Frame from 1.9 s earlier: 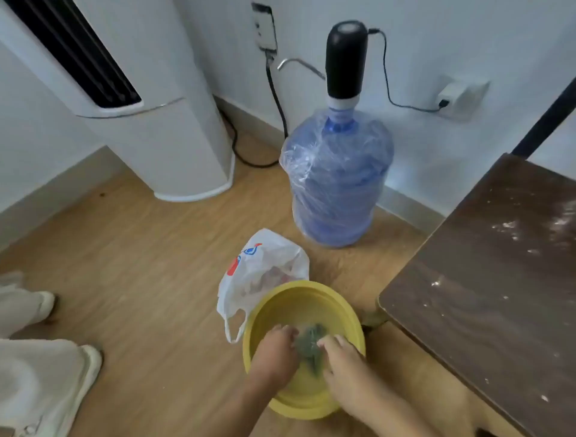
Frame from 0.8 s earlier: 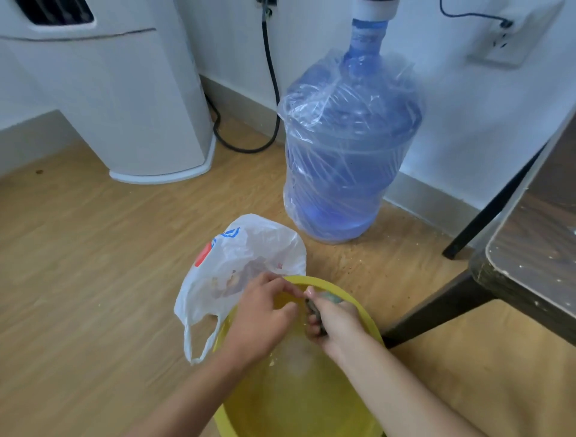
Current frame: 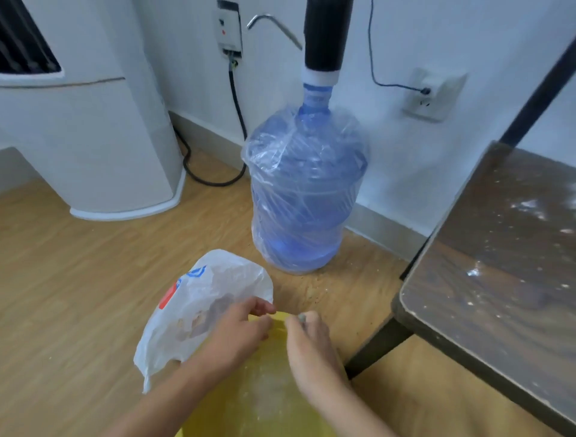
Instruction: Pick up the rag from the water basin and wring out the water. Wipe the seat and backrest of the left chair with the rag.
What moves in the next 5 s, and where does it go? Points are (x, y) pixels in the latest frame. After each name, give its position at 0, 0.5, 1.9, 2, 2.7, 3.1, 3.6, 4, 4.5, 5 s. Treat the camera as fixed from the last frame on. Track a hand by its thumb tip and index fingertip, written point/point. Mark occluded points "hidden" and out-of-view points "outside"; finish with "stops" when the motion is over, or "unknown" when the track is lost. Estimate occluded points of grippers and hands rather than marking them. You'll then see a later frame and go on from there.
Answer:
small green rag: (301, 320) (449, 182) (455, 251) (470, 303) (462, 349) (458, 363) (541, 215) outside outside outside
left hand: (267, 320)/(276, 314) (423, 176)/(412, 206) (428, 210)/(447, 224) (439, 211)/(455, 227) (441, 222)/(445, 236) (387, 223)/(406, 223) (455, 212)/(443, 222) (463, 216)/(453, 228) (464, 215)/(451, 224) outside
right hand: (293, 308)/(290, 320) (437, 187)/(448, 174) (489, 255)/(456, 233) (513, 324)/(473, 297) (492, 333)/(445, 326) (475, 333)/(424, 340) (550, 218)/(541, 214) outside outside outside

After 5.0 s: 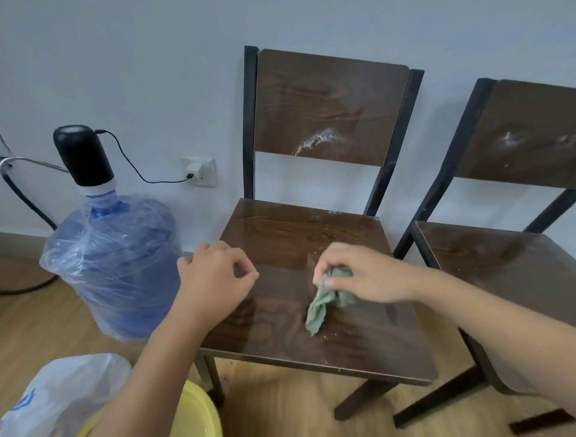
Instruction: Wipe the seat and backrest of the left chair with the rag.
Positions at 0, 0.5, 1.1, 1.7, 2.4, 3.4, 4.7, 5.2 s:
small green rag: (328, 296) (320, 308) (347, 222) (373, 229) (422, 358) (368, 219) (371, 216) (330, 216)
left hand: (257, 266)/(253, 275) (268, 289)/(255, 307) (302, 275)/(288, 294) (328, 291)/(308, 304) (315, 282)/(307, 294) (300, 279)/(298, 284) (241, 247)/(244, 239) (225, 245)/(228, 239)
right hand: (323, 280)/(316, 284) (319, 307)/(311, 312) (341, 225)/(335, 228) (372, 217)/(366, 217) (435, 342)/(426, 347) (379, 208)/(371, 205) (379, 225)/(370, 219) (334, 215)/(328, 211)

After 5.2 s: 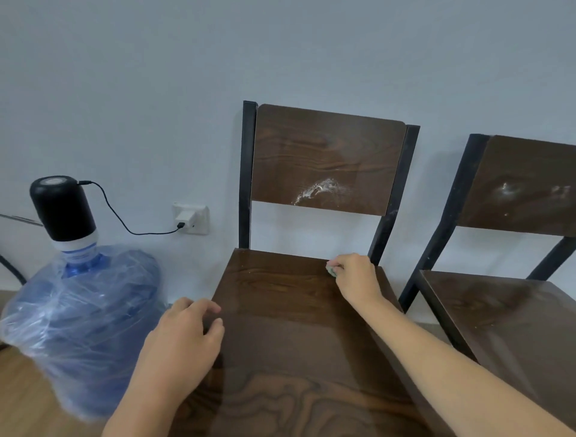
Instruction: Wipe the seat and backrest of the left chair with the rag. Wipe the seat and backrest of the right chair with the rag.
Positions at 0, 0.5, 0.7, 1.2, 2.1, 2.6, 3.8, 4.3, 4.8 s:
small green rag: (332, 268) (214, 276) (276, 220) (340, 169) (266, 203) (264, 160) (389, 150) (347, 218) (473, 294)
left hand: (219, 311)/(223, 302) (213, 313)/(214, 297) (230, 252)/(231, 240) (246, 158)/(240, 154) (247, 161)/(246, 166) (245, 165)/(246, 167) (242, 167)/(241, 170) (246, 169)/(241, 171) (386, 248)/(395, 245)
right hand: (337, 267)/(329, 263) (220, 268)/(210, 267) (288, 205)/(277, 204) (350, 173)/(341, 174) (281, 204)/(271, 202) (278, 160)/(272, 166) (400, 147)/(388, 152) (363, 211)/(352, 208) (473, 282)/(460, 276)

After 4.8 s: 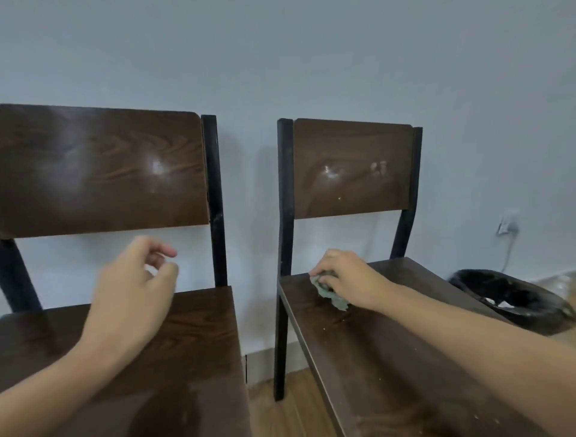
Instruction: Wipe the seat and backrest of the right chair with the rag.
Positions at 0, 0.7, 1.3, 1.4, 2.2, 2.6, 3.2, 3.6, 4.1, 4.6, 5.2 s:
small green rag: (328, 289) (328, 272) (384, 266) (350, 269) outside (350, 281) outside (468, 315) outside (565, 367) (404, 333)
left hand: (168, 259)/(180, 254) (278, 295)/(282, 297) (281, 297)/(278, 303) (277, 296)/(274, 304) (289, 313)/(295, 344) (279, 321)/(282, 349) (312, 335)/(311, 354) (307, 344)/(303, 368) (322, 358)/(328, 388) (323, 367)/(323, 392) (308, 357)/(309, 382)
right hand: (324, 276)/(312, 273) (335, 267)/(335, 266) (390, 259)/(392, 255) (354, 263)/(355, 260) outside (357, 270)/(346, 270) outside (476, 312)/(465, 307) outside outside/(566, 353) (402, 321)/(391, 316)

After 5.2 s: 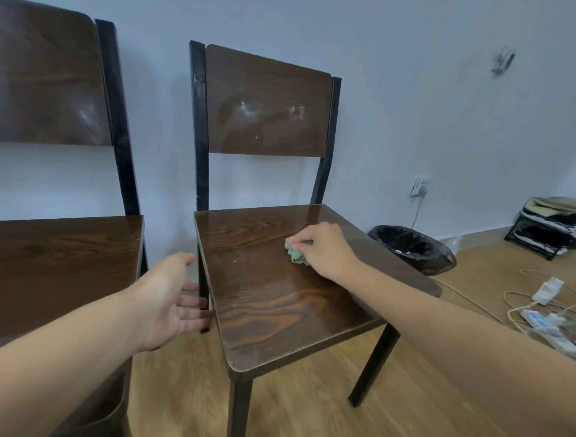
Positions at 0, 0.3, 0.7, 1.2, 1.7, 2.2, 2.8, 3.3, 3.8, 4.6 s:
small green rag: (296, 253) (267, 380) (312, 231) (264, 363) (236, 428) (397, 264) (266, 257) (237, 226) (226, 237) (232, 272)
left hand: (195, 260)/(202, 287) (196, 249)/(194, 279) (194, 257)/(193, 287) (179, 260)/(184, 289) (195, 264)/(198, 292) (203, 268)/(209, 298) (201, 257)/(203, 281) (202, 239)/(204, 256) (184, 250)/(185, 270) (180, 216)/(173, 241)
right hand: (295, 243)/(288, 240) (265, 355)/(246, 350) (320, 222)/(314, 222) (262, 339)/(241, 340) (235, 394)/(216, 399) (410, 261)/(398, 264) (266, 255)/(257, 254) (244, 227)/(233, 223) (227, 233)/(220, 230) (243, 254)/(224, 257)

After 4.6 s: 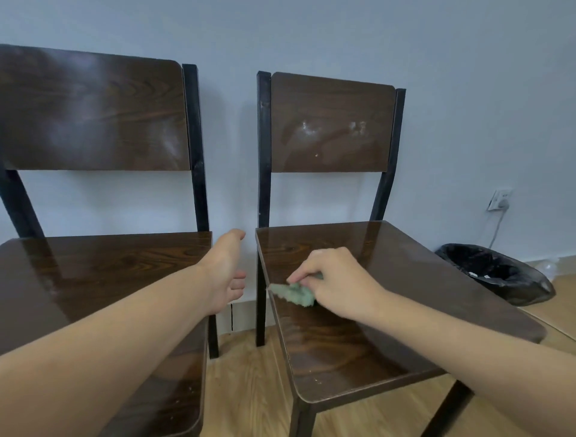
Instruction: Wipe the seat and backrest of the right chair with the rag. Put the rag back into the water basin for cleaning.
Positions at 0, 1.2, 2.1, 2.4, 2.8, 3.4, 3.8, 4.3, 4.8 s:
small green rag: (295, 292) (282, 152) (382, 129) (281, 132) (270, 129) (391, 90) (378, 144) (365, 157) (179, 210)
left hand: (247, 234)/(239, 258) (259, 137)/(263, 141) (259, 141)/(260, 147) (257, 146)/(257, 152) (259, 144)/(263, 150) (261, 144)/(262, 149) (261, 144)/(259, 151) (244, 209)/(236, 228) (181, 207)/(174, 189)
right hand: (305, 274)/(287, 276) (300, 154)/(288, 150) (390, 131)/(382, 125) (298, 125)/(286, 132) (286, 127)/(274, 127) (398, 97)/(393, 85) (380, 148)/(375, 137) (375, 162)/(369, 154) (181, 199)/(185, 198)

